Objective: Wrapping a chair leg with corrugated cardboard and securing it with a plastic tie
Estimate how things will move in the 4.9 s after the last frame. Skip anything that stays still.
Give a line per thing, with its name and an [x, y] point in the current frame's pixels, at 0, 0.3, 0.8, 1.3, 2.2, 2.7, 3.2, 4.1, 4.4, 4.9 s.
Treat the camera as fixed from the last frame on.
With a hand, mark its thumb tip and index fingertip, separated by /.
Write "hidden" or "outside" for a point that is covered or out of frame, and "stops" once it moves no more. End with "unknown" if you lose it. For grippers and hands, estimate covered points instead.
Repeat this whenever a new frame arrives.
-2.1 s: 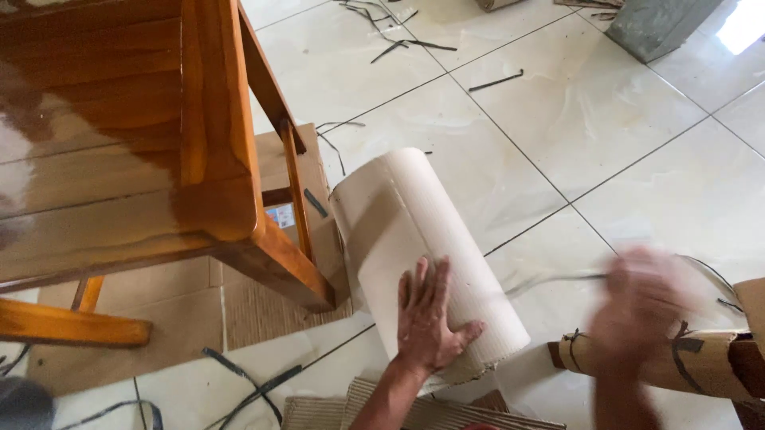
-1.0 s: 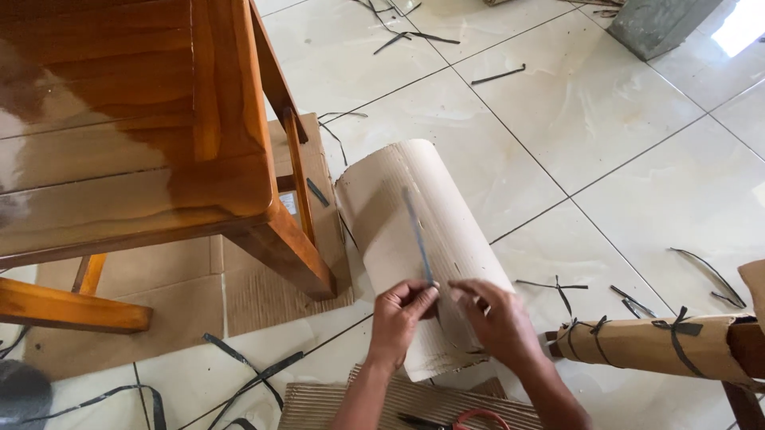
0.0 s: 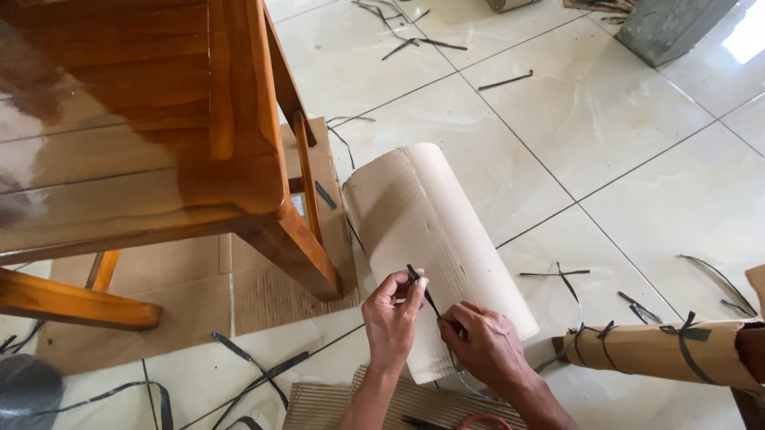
long black plastic tie: [440, 317] [444, 325] [448, 332] [458, 329] [456, 338] [459, 342] [464, 328] [449, 295] [444, 285] [437, 274]
left hand: [424, 284]/[424, 275] [436, 297]/[434, 288] [430, 292]/[434, 284] [430, 296]/[437, 283] [431, 303]/[424, 300] [435, 301]/[430, 304] [452, 310]/[447, 305] [338, 289]/[343, 283] [192, 334]/[193, 334] [398, 323]/[379, 294]
right hand: [445, 328]/[454, 334] [447, 313]/[445, 305] [446, 308]/[443, 312] [444, 306]/[445, 311] [444, 320]/[446, 322] [450, 318]/[442, 316] [457, 305]/[457, 307] [540, 230]/[538, 236] [562, 211]/[562, 214] [487, 268]/[465, 245]

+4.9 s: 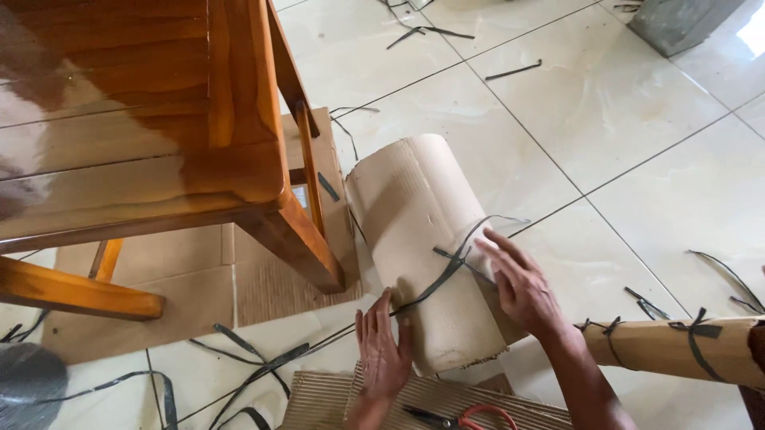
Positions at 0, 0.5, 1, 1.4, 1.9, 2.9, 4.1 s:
roll of corrugated cardboard: [439, 253] [439, 253] [439, 253] [443, 248] [444, 247] [471, 262] [480, 240]
long black plastic tie: [447, 272] [441, 269] [446, 247] [417, 248] [433, 239] [432, 250] [481, 229]
left hand: [407, 320]/[388, 290] [377, 303]/[374, 288] [330, 298]/[329, 293] [357, 294]/[357, 292] [375, 269]/[375, 267] [406, 288]/[418, 287] [467, 282]/[468, 298]
right hand: [498, 267]/[477, 244] [489, 256]/[489, 254] [548, 217]/[551, 229] [467, 253]/[459, 238] [486, 219]/[494, 218] [507, 239]/[490, 259] [498, 244]/[483, 238]

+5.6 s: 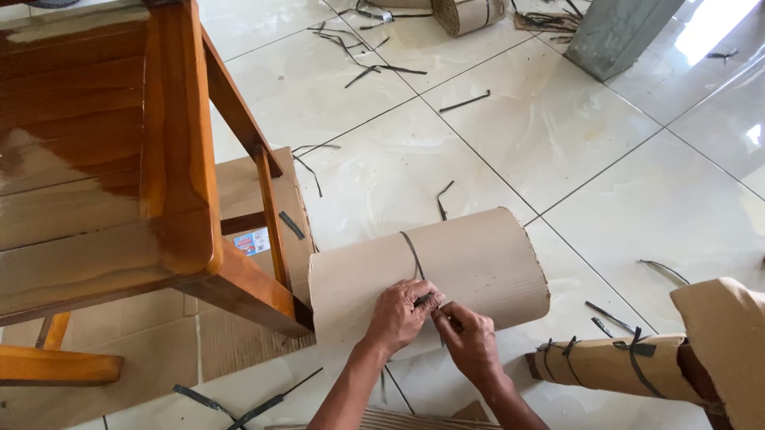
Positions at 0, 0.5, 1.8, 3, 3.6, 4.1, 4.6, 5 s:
long black plastic tie: [421, 275] [428, 275] [421, 296] [430, 295] [428, 284] stops
left hand: [442, 298]/[434, 300] [442, 300]/[443, 292] [390, 258]/[369, 276] [427, 269]/[427, 266] [423, 263]/[426, 255] [423, 256]/[422, 255] [421, 258]/[422, 257] [429, 267]/[426, 259]
right hand: [438, 316]/[439, 323] [448, 304]/[452, 325] [436, 323]/[435, 327] [443, 320]/[439, 315] [443, 331]/[440, 321] [446, 315]/[438, 290] [435, 305]/[431, 300] [436, 310]/[431, 304]

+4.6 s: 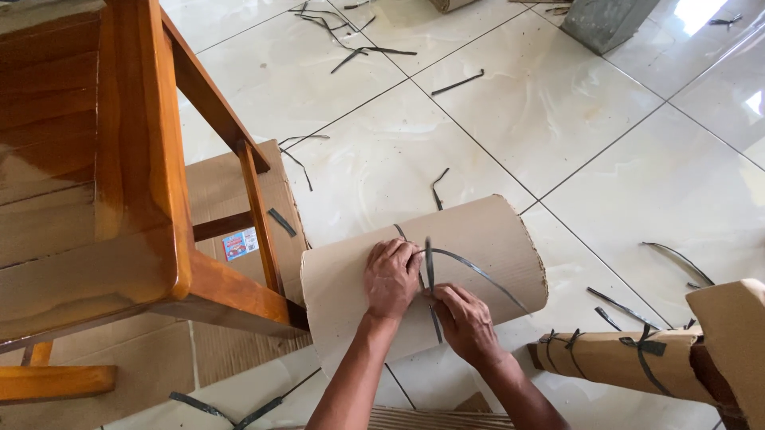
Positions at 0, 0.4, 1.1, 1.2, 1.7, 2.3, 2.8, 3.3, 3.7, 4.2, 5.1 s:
left hand: [419, 252]/[419, 251] [427, 262]/[423, 253] [428, 278]/[426, 265] [432, 275]/[429, 269] [426, 281]/[422, 270] [426, 284]/[428, 283] [411, 282]/[411, 282] [411, 273]/[413, 273] [418, 246]/[417, 262] [413, 231]/[405, 251] [399, 341]/[401, 345]
right hand: [434, 301]/[430, 296] [435, 307]/[430, 301] [432, 308]/[428, 303] [433, 304]/[433, 303] [436, 286]/[440, 283] [435, 287]/[430, 295] [440, 294]/[439, 293] [439, 316]/[438, 311] [439, 319]/[438, 315] [443, 343]/[441, 335] [418, 429]/[423, 402]

